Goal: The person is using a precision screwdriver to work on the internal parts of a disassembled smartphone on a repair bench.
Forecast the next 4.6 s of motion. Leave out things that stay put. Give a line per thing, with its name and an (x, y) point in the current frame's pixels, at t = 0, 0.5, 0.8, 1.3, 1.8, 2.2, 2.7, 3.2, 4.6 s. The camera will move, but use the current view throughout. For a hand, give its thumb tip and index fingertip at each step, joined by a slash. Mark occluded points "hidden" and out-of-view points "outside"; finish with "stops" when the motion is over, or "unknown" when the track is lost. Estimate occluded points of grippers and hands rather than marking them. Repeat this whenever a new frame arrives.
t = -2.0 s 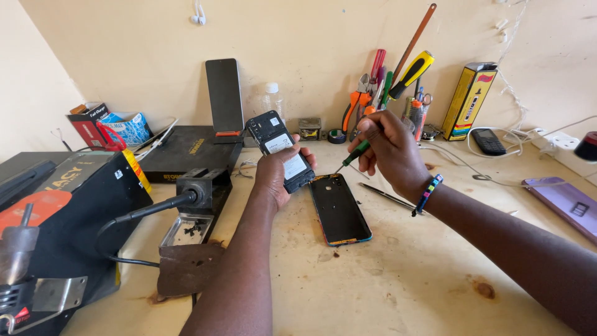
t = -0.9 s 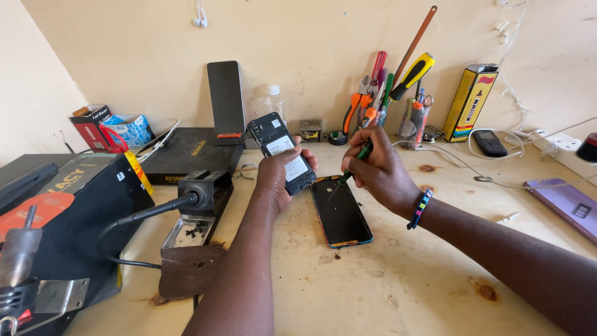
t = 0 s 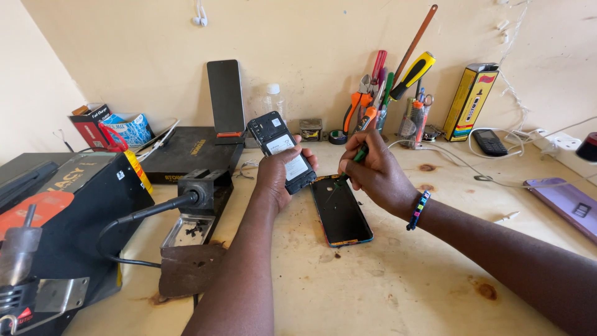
green precision screwdriver: (350, 169) (349, 165) (340, 168) (337, 172) (336, 173) (337, 173) (331, 174) (326, 170) (329, 168)
right hand: (345, 164)/(346, 149) (348, 157)/(353, 146) (339, 166)/(347, 160) (336, 176)/(342, 171) (336, 176)/(342, 172) (336, 177)/(342, 172) (322, 174)/(324, 168) (319, 162)/(316, 160) (318, 165)/(316, 161)

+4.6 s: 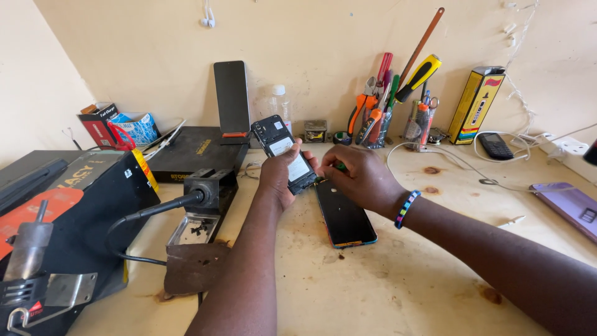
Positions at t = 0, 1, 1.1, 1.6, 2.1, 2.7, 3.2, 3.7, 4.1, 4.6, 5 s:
green precision screwdriver: (334, 169) (333, 167) (335, 163) (336, 172) (332, 173) (335, 153) (338, 150) (341, 147) (345, 167) (346, 162) (348, 151)
right hand: (322, 167)/(321, 162) (325, 173)/(329, 142) (330, 169)/(336, 139) (347, 177)/(342, 193) (341, 178)/(328, 198) (330, 159)/(319, 148) (347, 183)/(329, 196) (333, 151)/(330, 140) (334, 150)/(333, 141) (339, 145)/(337, 134) (344, 147)/(352, 132)

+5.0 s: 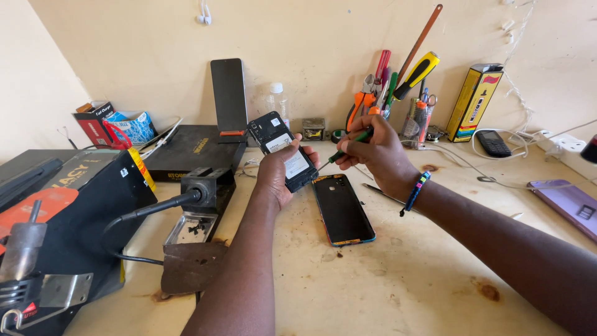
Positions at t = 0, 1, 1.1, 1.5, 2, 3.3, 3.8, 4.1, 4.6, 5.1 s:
green precision screwdriver: (346, 149) (343, 156) (343, 157) (342, 157) (330, 163) (329, 164) (330, 165) (334, 164) (330, 163) (334, 161)
right hand: (342, 145)/(350, 129) (344, 155)/(351, 143) (344, 155)/(350, 143) (344, 155)/(350, 143) (326, 168)/(325, 157) (323, 167)/(316, 154) (323, 166)/(319, 149) (324, 162)/(323, 153) (323, 167)/(316, 150) (325, 163)/(325, 139)

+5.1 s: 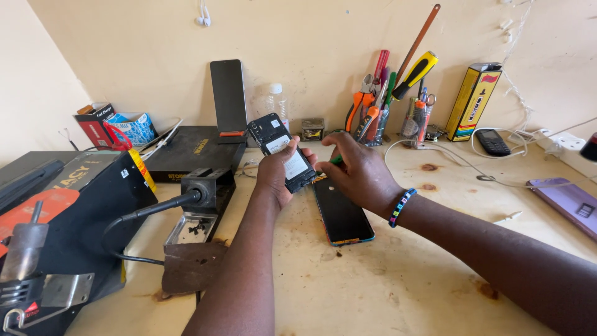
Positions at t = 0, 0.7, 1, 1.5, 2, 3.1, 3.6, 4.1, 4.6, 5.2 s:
green precision screwdriver: (333, 161) (354, 161) (354, 164) (355, 164) (351, 151) (335, 162) stops
right hand: (324, 163)/(324, 139) (351, 158)/(344, 140) (351, 160)/(342, 144) (351, 161)/(343, 146) (351, 149)/(349, 133) (335, 158)/(334, 153) (334, 161)/(333, 155) (333, 160)/(334, 155) stops

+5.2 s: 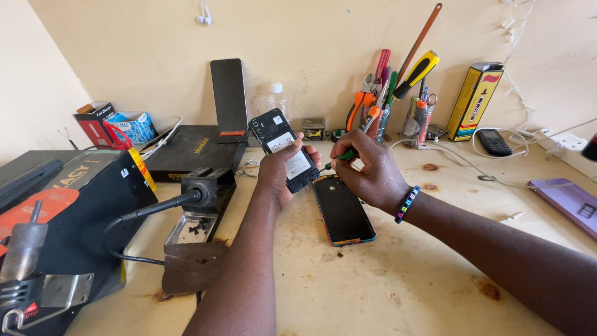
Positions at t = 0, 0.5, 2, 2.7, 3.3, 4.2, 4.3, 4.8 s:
right hand: (336, 158)/(338, 152) (336, 158)/(336, 154) (331, 160)/(322, 149) (329, 162)/(321, 144) (328, 163)/(324, 146) (331, 156)/(328, 149) (329, 162)/(325, 143) (330, 163)/(324, 148)

